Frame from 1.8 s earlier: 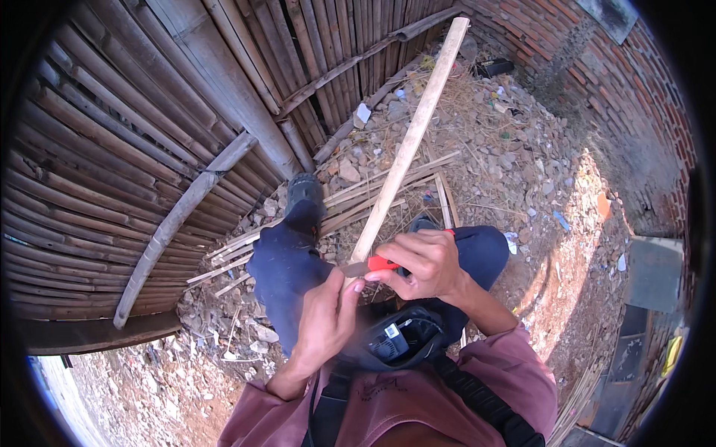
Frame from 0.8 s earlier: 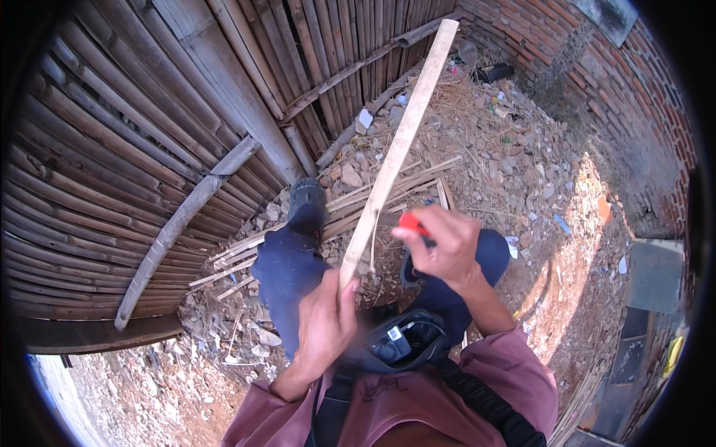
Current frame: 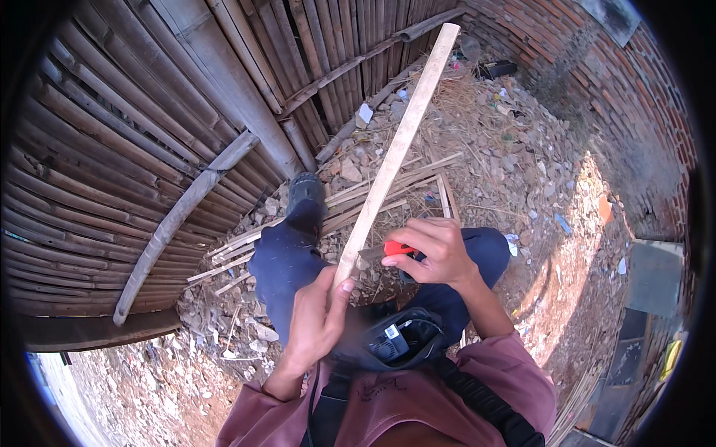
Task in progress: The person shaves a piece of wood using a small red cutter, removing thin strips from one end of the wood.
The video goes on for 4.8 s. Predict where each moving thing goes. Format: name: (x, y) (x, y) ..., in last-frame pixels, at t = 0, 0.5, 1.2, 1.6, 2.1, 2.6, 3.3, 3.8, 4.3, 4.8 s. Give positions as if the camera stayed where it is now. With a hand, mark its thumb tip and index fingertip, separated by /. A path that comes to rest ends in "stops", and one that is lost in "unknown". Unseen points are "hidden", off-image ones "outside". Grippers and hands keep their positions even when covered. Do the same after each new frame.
long pale bamboo strip: (375, 197) (379, 196) (391, 215) (382, 210) (379, 220) (328, 199) (365, 175) (390, 176) (386, 168) (378, 170)
small red cutter: (399, 248) (404, 250) (429, 218) (428, 200) (470, 119) (510, 97) (424, 142) (437, 129) (437, 133) (392, 198)
left hand: (349, 279)/(350, 273) (352, 279)/(352, 273) (359, 293)/(356, 285) (350, 291)/(352, 285) (350, 307)/(350, 302) (317, 290)/(316, 285) (354, 227)/(372, 224) (355, 233)/(376, 256) (363, 237)/(367, 244) (356, 237)/(362, 245)
right hand: (384, 265)/(392, 239) (390, 267)/(400, 243) (405, 231)/(423, 212) (405, 210)/(423, 195) (457, 113)/(463, 112) (500, 94)/(511, 95) (388, 159)/(383, 137) (407, 133)/(396, 131) (422, 136)/(401, 134) (375, 219)/(388, 193)

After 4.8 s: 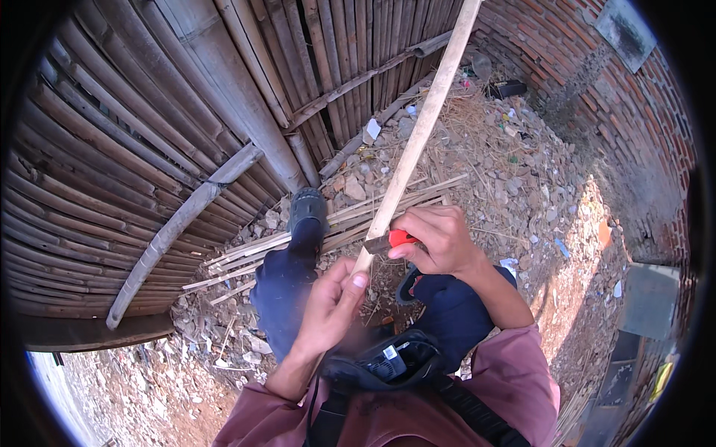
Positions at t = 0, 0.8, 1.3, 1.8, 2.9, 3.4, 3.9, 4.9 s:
long pale bamboo strip: (389, 206) (405, 221) (405, 230) (408, 244) (367, 213) (375, 215) (368, 218) (367, 212)
small red cutter: (403, 237) (495, 135) (499, 150) (526, 122) (475, 159) (406, 231) (389, 244) (393, 242)
left hand: (362, 274)/(368, 282) (371, 292)/(363, 304) (365, 304)/(360, 312) (365, 321)/(359, 329) (358, 272)/(365, 263) (358, 270)/(367, 269) (353, 270)/(359, 274) (351, 270)/(356, 279)
right hand: (384, 258)/(398, 231) (488, 134)/(488, 141) (489, 153)/(491, 153) (524, 123)/(516, 132) (458, 161)/(463, 145) (391, 249)/(403, 224) (376, 260)/(389, 238) (381, 258)/(395, 235)

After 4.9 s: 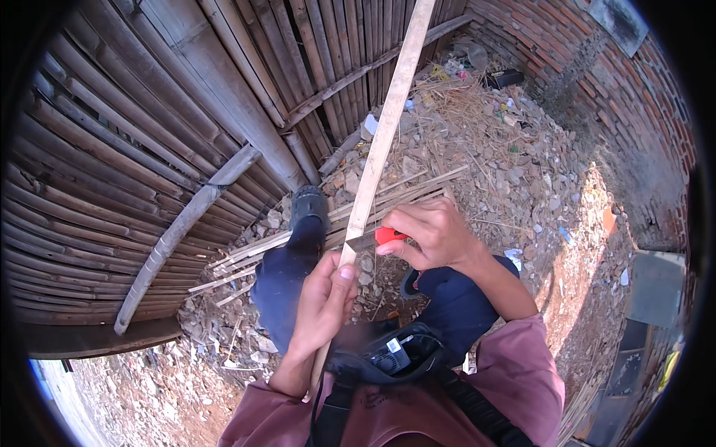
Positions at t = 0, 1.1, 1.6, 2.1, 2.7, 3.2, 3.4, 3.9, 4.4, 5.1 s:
long pale bamboo strip: (362, 206) (363, 207) (362, 208) (378, 219) (376, 225) (375, 239) (371, 222) (372, 204) (361, 207) (358, 207)
small red cutter: (389, 235) (386, 232) (387, 229) (444, 150) (461, 125) (498, 139) (504, 101) (393, 228) (375, 246) (377, 239)
left hand: (349, 265)/(355, 274) (347, 267)/(354, 282) (349, 268)/(353, 280) (357, 279)/(359, 292) (350, 294)/(351, 304) (347, 311)/(349, 320) (347, 296)/(347, 306) (359, 279)/(367, 275) (357, 271)/(358, 263) (356, 265)/(350, 257)
right hand: (377, 251)/(391, 228) (373, 249)/(388, 228) (373, 245)/(389, 226) (426, 157)/(437, 153) (446, 125)/(453, 127) (491, 124)/(503, 131) (497, 105)/(495, 112) (376, 245)/(388, 222) (366, 260)/(377, 239) (366, 256)/(380, 232)

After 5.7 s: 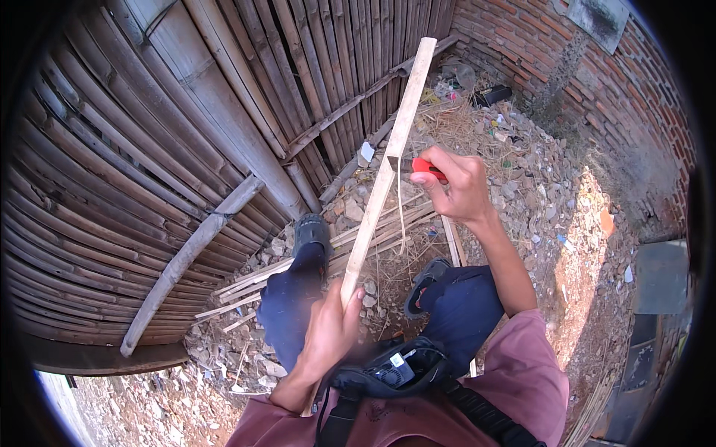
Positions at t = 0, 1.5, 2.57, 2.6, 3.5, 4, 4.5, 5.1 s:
small red cutter: (426, 169) (385, 264) (376, 265) (377, 262) (412, 185) (450, 93) (473, 84) (446, 87)
left hand: (361, 291)/(352, 288) (357, 290)/(365, 293) (354, 290)/(367, 296) (354, 290)/(366, 296) (360, 294)/(365, 304) (358, 300)/(360, 303) (354, 299)/(361, 307) (357, 301)/(358, 314)
right hand: (411, 171)/(423, 163) (374, 278)/(386, 260) (365, 278)/(380, 261) (365, 276)/(380, 260) (395, 198)/(408, 184) (439, 90)/(446, 92) (469, 86)/(470, 95) (435, 88)/(443, 89)

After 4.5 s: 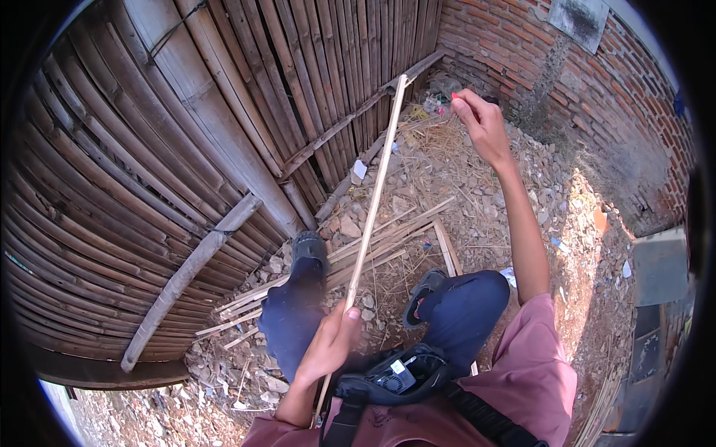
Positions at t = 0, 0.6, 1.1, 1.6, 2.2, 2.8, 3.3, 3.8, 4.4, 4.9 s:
long pale bamboo strip: (364, 246) (366, 248) (367, 248) (378, 249) (383, 249) (381, 249) (351, 243) (359, 248) (357, 250) (361, 255)
small red cutter: (455, 98) (429, 103) (432, 128) (433, 157) (438, 168) (450, 164) (398, 260) (375, 270) (378, 262) (385, 263)
left hand: (352, 308)/(359, 316) (356, 309)/(357, 322) (352, 310)/(356, 326) (340, 317)/(351, 350) (369, 314)/(366, 301) (362, 320)/(368, 314) (342, 295)/(350, 314) (344, 293)/(353, 314) (342, 289)/(350, 315) (350, 291)/(353, 308)
right hand: (451, 100)/(454, 109) (419, 105)/(427, 105) (472, 78)/(476, 97) (425, 140)/(396, 132) (415, 165)/(413, 164) (418, 162)/(410, 146) (384, 272)/(395, 251) (364, 283)/(377, 267) (363, 274)/(381, 257) (373, 279)/(384, 261)

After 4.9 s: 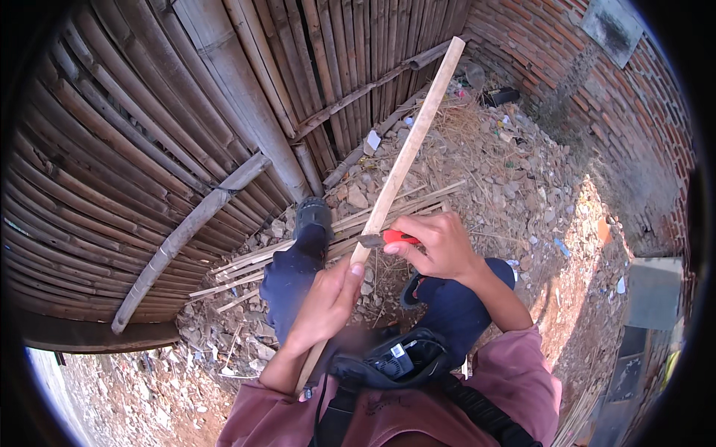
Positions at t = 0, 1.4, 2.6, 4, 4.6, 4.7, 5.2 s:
long pale bamboo strip: (374, 226) (373, 222) (369, 223) (383, 239) (378, 229) stops
small red cutter: (398, 237) (452, 199) (402, 227) (508, 150) (401, 258) (399, 256) (401, 246)
left hand: (359, 263)/(359, 281) (359, 265)/(359, 286) (362, 264)/(360, 272) (355, 287)/(353, 308) (358, 277)/(361, 301) stops
right hand: (385, 253)/(398, 235) (438, 203)/(446, 200) (392, 221)/(410, 214) (475, 153)/(478, 160) (384, 271)/(402, 255) (382, 270)/(400, 254) (414, 222)/(427, 216)

